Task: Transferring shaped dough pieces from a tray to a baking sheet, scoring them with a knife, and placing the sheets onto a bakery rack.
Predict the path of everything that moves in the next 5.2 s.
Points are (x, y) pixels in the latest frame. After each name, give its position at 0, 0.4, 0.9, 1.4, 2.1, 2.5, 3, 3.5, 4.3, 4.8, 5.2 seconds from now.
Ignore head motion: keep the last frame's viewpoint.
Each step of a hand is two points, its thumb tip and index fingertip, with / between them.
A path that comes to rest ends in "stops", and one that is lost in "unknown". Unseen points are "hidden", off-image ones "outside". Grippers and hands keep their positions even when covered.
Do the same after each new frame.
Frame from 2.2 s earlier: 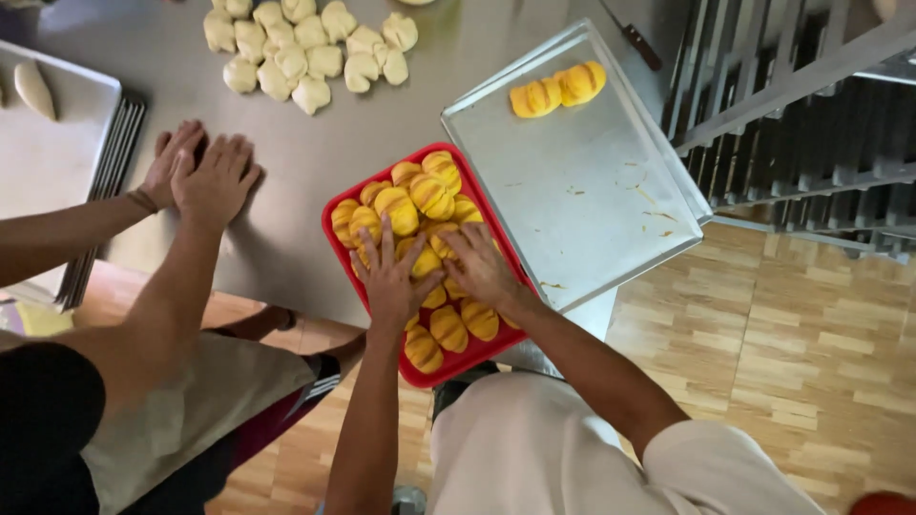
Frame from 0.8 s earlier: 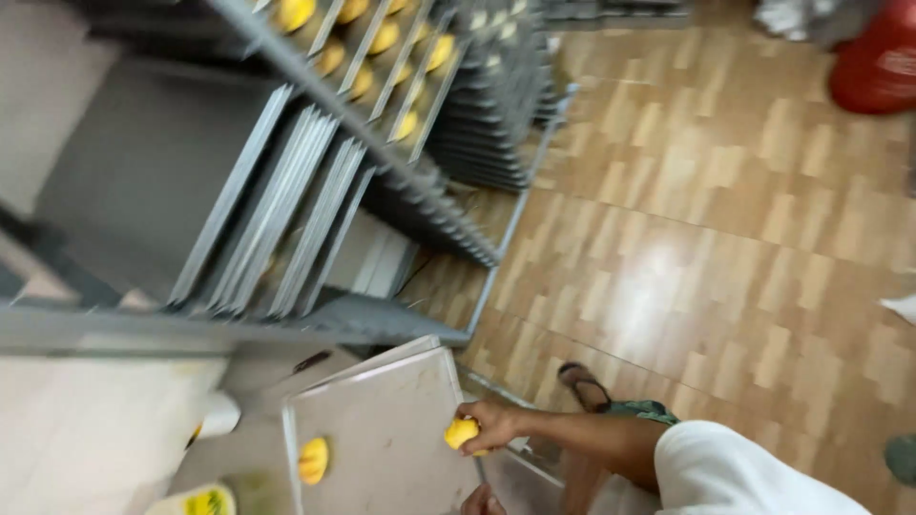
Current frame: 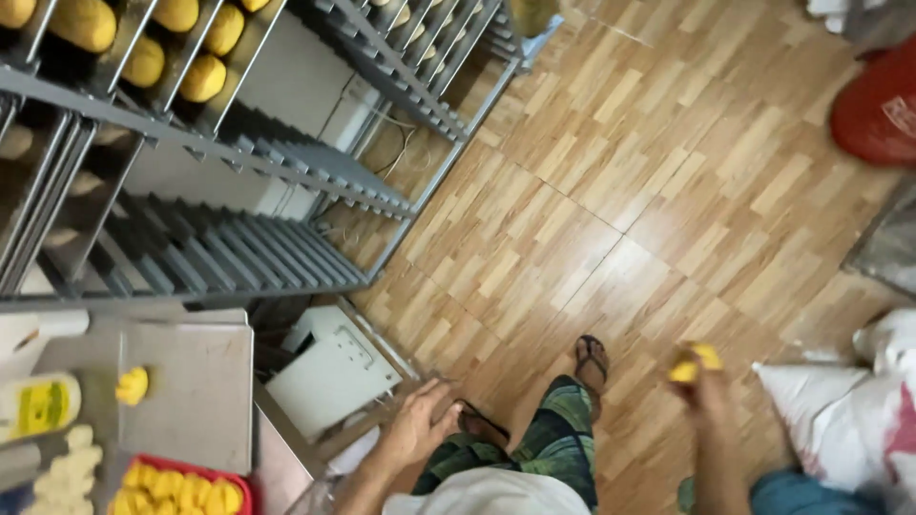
yellow scored bun: (693, 363) (687, 279) (490, 348) (289, 449) outside outside outside stops
yellow scored bun: (132, 385) (132, 385) (132, 385) (132, 385) (132, 385) (132, 385) (135, 402) outside hidden hidden hidden
left hand: (458, 409)/(458, 389) (471, 392)/(464, 376) (439, 418)/(433, 400) outside outside outside outside outside outside (235, 495)/(233, 480) unknown
right hand: (691, 350)/(695, 355) (690, 266)/(683, 264) (472, 326)/(477, 340) (266, 486)/(275, 438) outside (147, 463)/(122, 451) (148, 410)/(129, 396) outside (248, 434)/(270, 441) (293, 206)/(293, 208) (267, 73)/(267, 65)

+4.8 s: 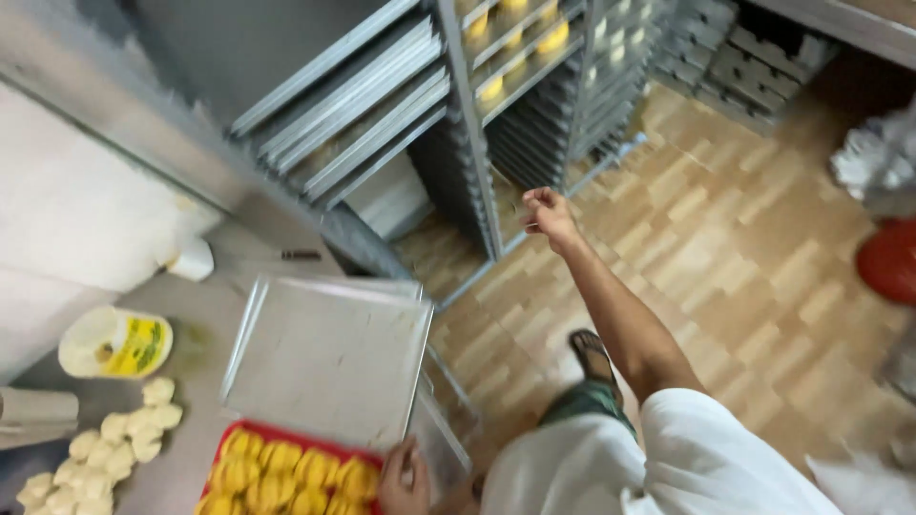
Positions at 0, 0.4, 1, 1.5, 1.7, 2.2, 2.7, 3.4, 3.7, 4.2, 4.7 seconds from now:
metal baking sheet: hidden (509, 91) (593, 137) (672, 188) (643, 206) (476, 333) (366, 332) (344, 330) stops
yellow scored bun: hidden hidden (710, 297) (710, 297) (710, 297) (710, 297) (710, 297) (395, 379) (392, 377) outside outside
yellow scored bun: hidden (798, 188) (798, 188) (798, 188) (798, 188) (798, 188) (798, 188) (424, 302) (414, 308) (319, 485) (314, 496)
right hand: (528, 196)/(526, 198) (506, 97)/(505, 92) (653, 184)/(643, 175) (771, 270)/(752, 240) (764, 287)/(741, 252) (567, 346)/(566, 349) (459, 370)/(462, 371) (425, 318)/(401, 303) (406, 330)/(396, 307) outside/(289, 485) outside/(286, 493)

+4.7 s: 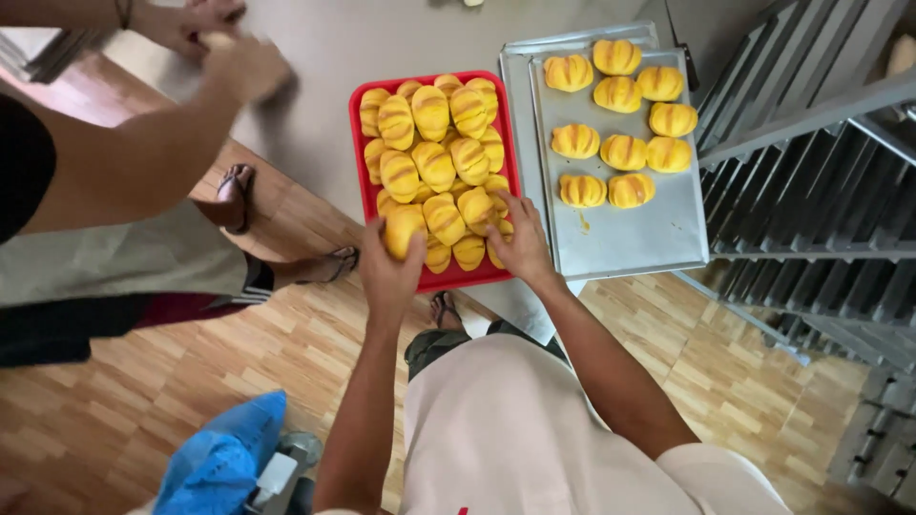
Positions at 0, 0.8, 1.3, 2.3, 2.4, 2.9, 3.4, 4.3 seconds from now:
yellow scored bun: (404, 229) (390, 100) (419, 115) (408, 120) stops
left hand: (424, 232)/(383, 219) (419, 99)/(380, 91) (441, 136)/(402, 89) (399, 170)/(362, 126) (413, 210)/(359, 155) (447, 272)/(387, 224) (450, 267)/(381, 226) (442, 273)/(427, 283)
right hand: (486, 227)/(496, 191) (553, 235)/(559, 213) (561, 237)/(568, 216) (562, 210)/(567, 176) (544, 219)/(553, 186) (468, 268)/(508, 214) (457, 267)/(502, 218) (477, 252)/(517, 213)

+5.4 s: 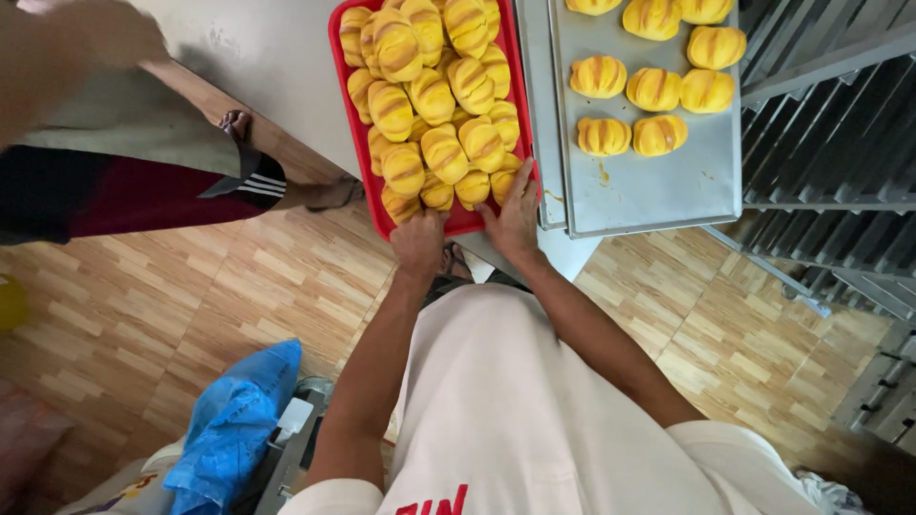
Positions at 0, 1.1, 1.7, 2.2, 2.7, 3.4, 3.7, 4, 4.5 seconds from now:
yellow scored bun: (660, 134) (660, 134) (660, 134) (660, 134) (660, 134) (657, 149) (658, 167) (664, 169) (672, 171)
left hand: (449, 216)/(432, 225) (453, 218)/(437, 217) (420, 246)/(411, 248) (418, 225)/(406, 233) (403, 242)/(398, 246) (615, 183)/(631, 141) (615, 175)/(634, 132) (627, 233)/(630, 208) (568, 256)/(574, 243)
right hand: (475, 207)/(531, 157) (467, 214)/(535, 160) (499, 227)/(521, 189) (493, 232)/(496, 227) (537, 200)/(542, 198) (641, 172)/(660, 132) (641, 181)/(670, 145) (647, 182)/(682, 142) (597, 170)/(610, 128)

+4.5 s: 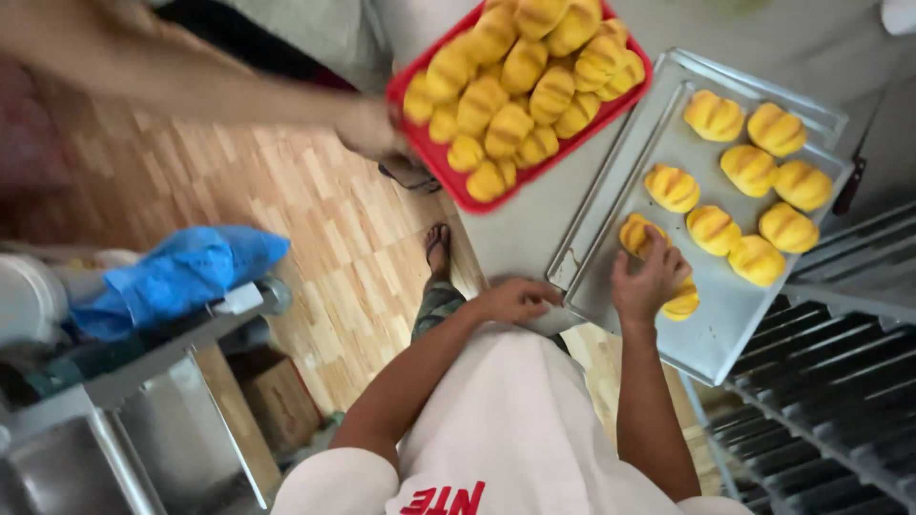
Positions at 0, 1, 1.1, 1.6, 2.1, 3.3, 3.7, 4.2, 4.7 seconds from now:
left hand: (547, 310)/(560, 303) (540, 289)/(549, 287) stops

